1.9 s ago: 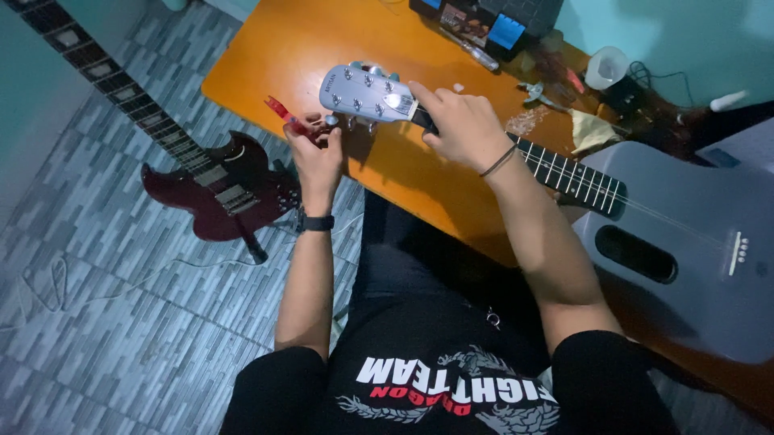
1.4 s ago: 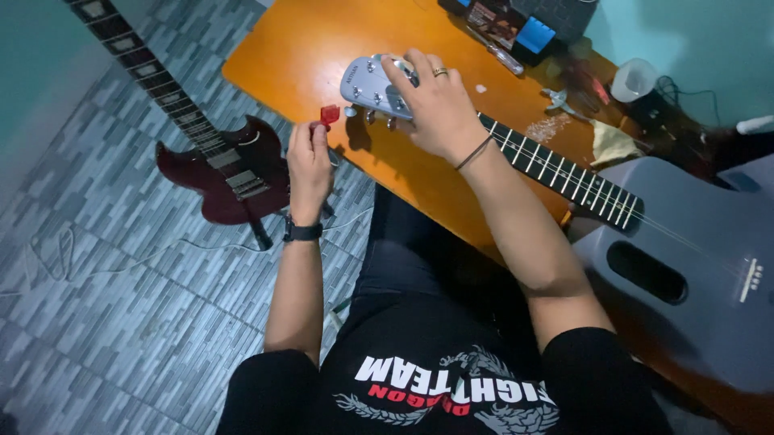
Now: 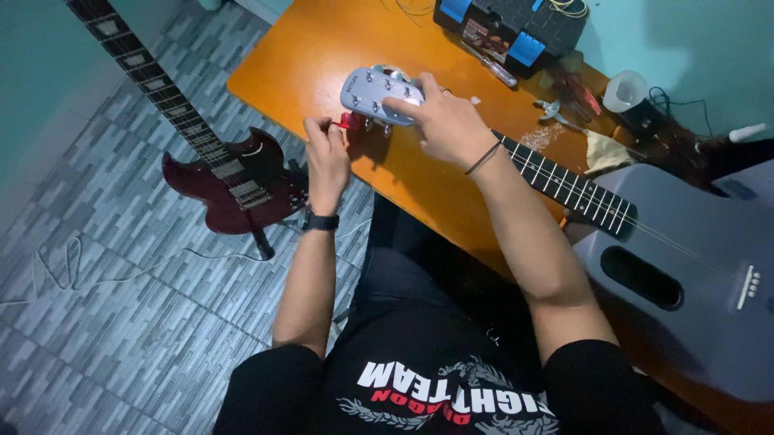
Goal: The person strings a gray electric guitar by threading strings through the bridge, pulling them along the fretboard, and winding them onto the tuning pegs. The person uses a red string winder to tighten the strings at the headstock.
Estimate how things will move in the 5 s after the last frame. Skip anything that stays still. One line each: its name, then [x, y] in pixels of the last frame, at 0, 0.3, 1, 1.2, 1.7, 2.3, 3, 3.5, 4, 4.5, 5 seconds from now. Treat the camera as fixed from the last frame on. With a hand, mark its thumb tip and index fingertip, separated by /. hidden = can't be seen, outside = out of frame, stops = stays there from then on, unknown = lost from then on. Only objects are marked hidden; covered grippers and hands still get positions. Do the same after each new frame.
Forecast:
left hand: [330, 125]/[333, 125] [356, 139]/[347, 133] [335, 115]/[330, 115] [334, 122]/[331, 132] [361, 136]/[356, 135] [335, 119]/[334, 127] [335, 111]/[335, 109] [351, 138]/[349, 144] [346, 123]/[351, 116] [336, 125]/[335, 126] [363, 139]/[360, 134]
right hand: [421, 130]/[388, 99] [421, 130]/[390, 92] [428, 130]/[389, 91] [426, 130]/[392, 90] [424, 126]/[395, 90] [423, 125]/[390, 95] [428, 127]/[396, 87] [445, 143]/[454, 74] [470, 150]/[467, 107] stops

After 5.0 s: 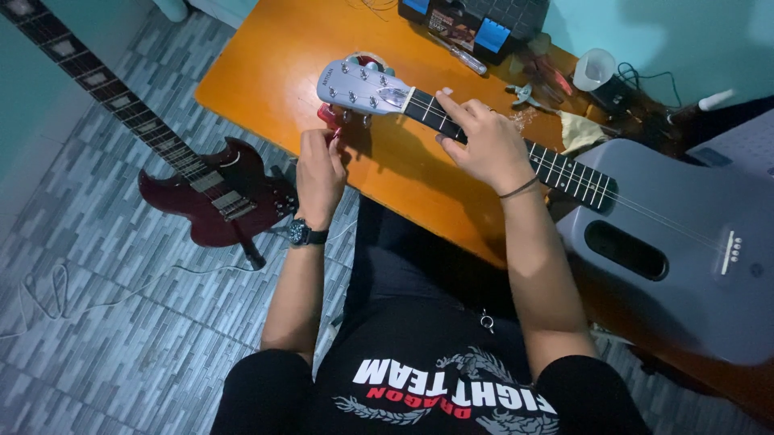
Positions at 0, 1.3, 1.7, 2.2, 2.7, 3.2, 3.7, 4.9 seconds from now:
left hand: [337, 140]/[335, 136] [337, 137]/[336, 138] [327, 127]/[333, 129] [320, 133]/[318, 136] [328, 131]/[331, 133] [340, 117]/[330, 113] [306, 102]/[307, 104] [307, 111]/[311, 116]
right hand: [447, 142]/[438, 97] [447, 140]/[439, 97] [447, 141]/[439, 97] [447, 143]/[440, 100] [445, 139]/[439, 98] [452, 118]/[439, 99] [460, 117]/[444, 99] [457, 110]/[442, 96]

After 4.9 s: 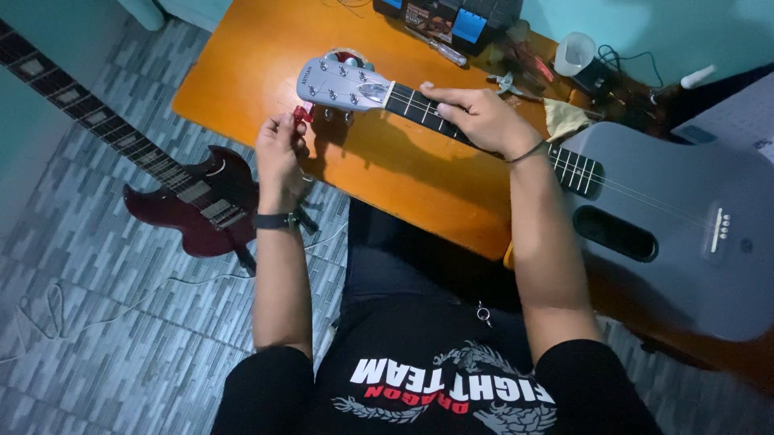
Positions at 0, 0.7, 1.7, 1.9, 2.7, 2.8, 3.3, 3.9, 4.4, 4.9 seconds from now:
red string winder: [300, 117] [304, 117] [318, 149] [405, 167] [430, 147] [430, 148] [439, 155] [455, 166] stops
bronze guitar string: hidden hidden hidden hidden outside outside [512, 138] [584, 270] stops
left hand: [287, 115]/[291, 120] [285, 115]/[290, 122] [303, 154]/[307, 146] [394, 166]/[397, 154] [425, 143]/[417, 144] [426, 151]/[412, 159] [469, 167]/[468, 131] [570, 268]/[575, 272] [587, 285]/[588, 275] [595, 285]/[584, 276]
right hand: [436, 105]/[421, 92] [442, 112]/[424, 96] [449, 140]/[444, 119] [421, 183]/[420, 149] outside outside [538, 135]/[532, 133] [603, 267]/[594, 261] [602, 274]/[599, 272] [602, 265]/[598, 265]

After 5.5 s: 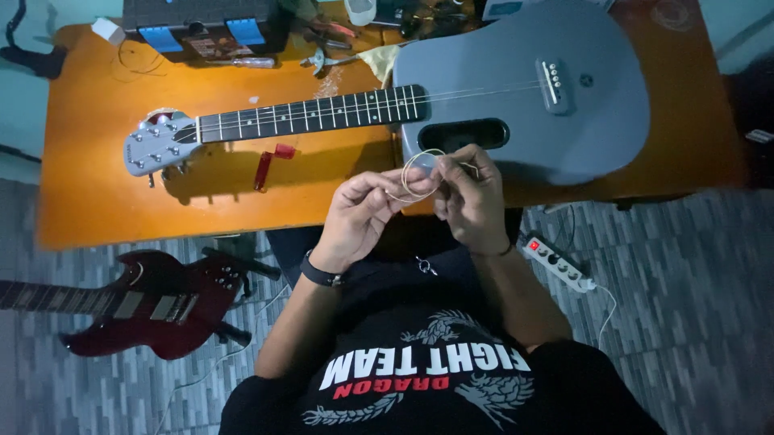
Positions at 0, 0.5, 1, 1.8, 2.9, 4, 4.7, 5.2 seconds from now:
bronze guitar string: [422, 173] [407, 176] [418, 250] [376, 227] [404, 117] [443, 76] [442, 79] [420, 126]
left hand: [387, 191]/[400, 187] [394, 185]/[403, 178] [382, 179]/[372, 172] [259, 153]/[234, 141] [425, 112]/[421, 118] [551, 74]/[548, 83] [552, 82]/[553, 84] [366, 147]/[369, 137]
right hand: [445, 161]/[444, 164] [440, 170]/[433, 166] [449, 168]/[442, 170] [447, 245]/[449, 257] [467, 169]/[459, 155] [585, 90]/[569, 88] [562, 98]/[559, 93] [549, 101]/[554, 95]

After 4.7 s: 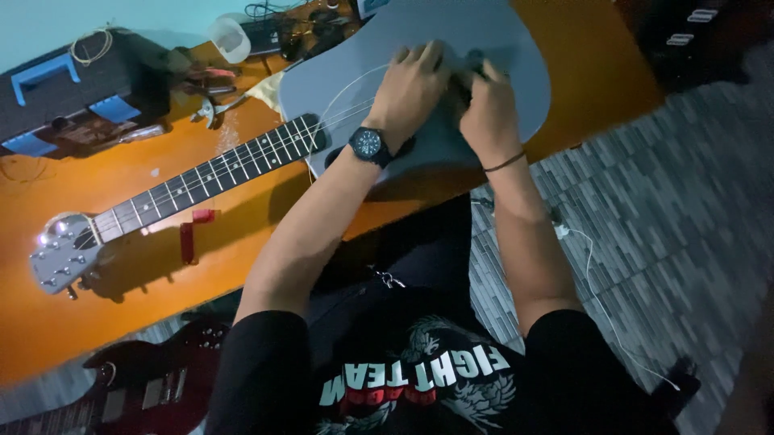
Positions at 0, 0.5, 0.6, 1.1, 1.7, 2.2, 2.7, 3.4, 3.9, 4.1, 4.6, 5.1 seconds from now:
bronze guitar string: [333, 100] [320, 160] [317, 194] [367, 218] [276, 154] [263, 105] [255, 111] [275, 96] [281, 85] [306, 88] [331, 117] [333, 127]
white bridge pin: hidden hidden hidden hidden hidden hidden hidden [307, 32] [468, 70] stops
left hand: [442, 71]/[443, 72] [268, 203]/[265, 193] [263, 232]/[267, 231] [345, 269]/[349, 264] [250, 177]/[247, 180] [227, 120]/[223, 118] [226, 125]/[223, 126] [212, 122]/[208, 120] [395, 122]/[429, 74] [444, 84]/[462, 68] [441, 75]/[449, 57] [440, 76]/[449, 57]
right hand: [455, 85]/[451, 81] [442, 94]/[445, 85] [440, 98]/[447, 89] [440, 100]/[447, 89] [287, 55]/[276, 51] [244, 50]/[250, 49] [234, 35]/[236, 36] [311, 34]/[300, 24] [467, 70]/[471, 64] [476, 75]/[469, 60] stops

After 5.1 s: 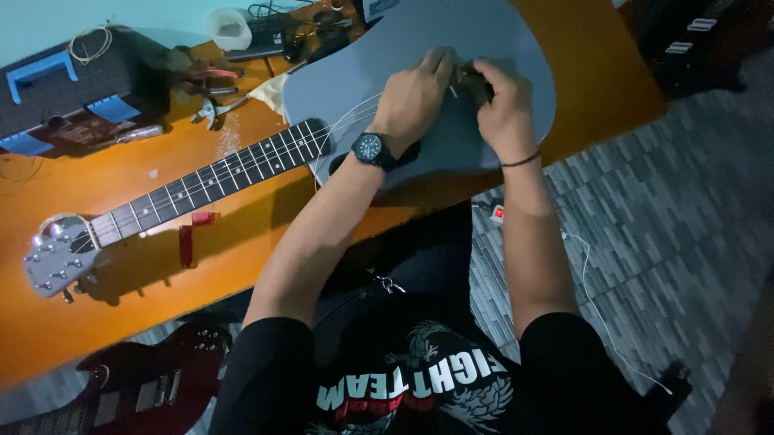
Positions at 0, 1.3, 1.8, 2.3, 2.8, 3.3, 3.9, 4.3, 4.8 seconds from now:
bronze guitar string: [331, 127] [330, 130] [339, 135] [388, 102] [350, 213] [337, 255] [166, 235] [141, 231] [188, 199]
white bridge pin: [466, 69] hidden hidden [454, 79] [457, 88] stops
left hand: [441, 78]/[450, 59] [452, 79]/[457, 63] [439, 76]/[443, 61] [366, 113]/[371, 107] [319, 257]/[327, 259] [321, 286]/[329, 282] [64, 297]/[65, 306] [57, 270]/[63, 274] [43, 281]/[43, 280]
right hand: [480, 82]/[469, 63] [477, 76]/[469, 67] [485, 95]/[484, 95] [454, 96]/[455, 93] [418, 124]/[417, 91] [344, 264]/[331, 247] [218, 207]/[207, 207] [175, 219]/[172, 218] [97, 247]/[81, 250]

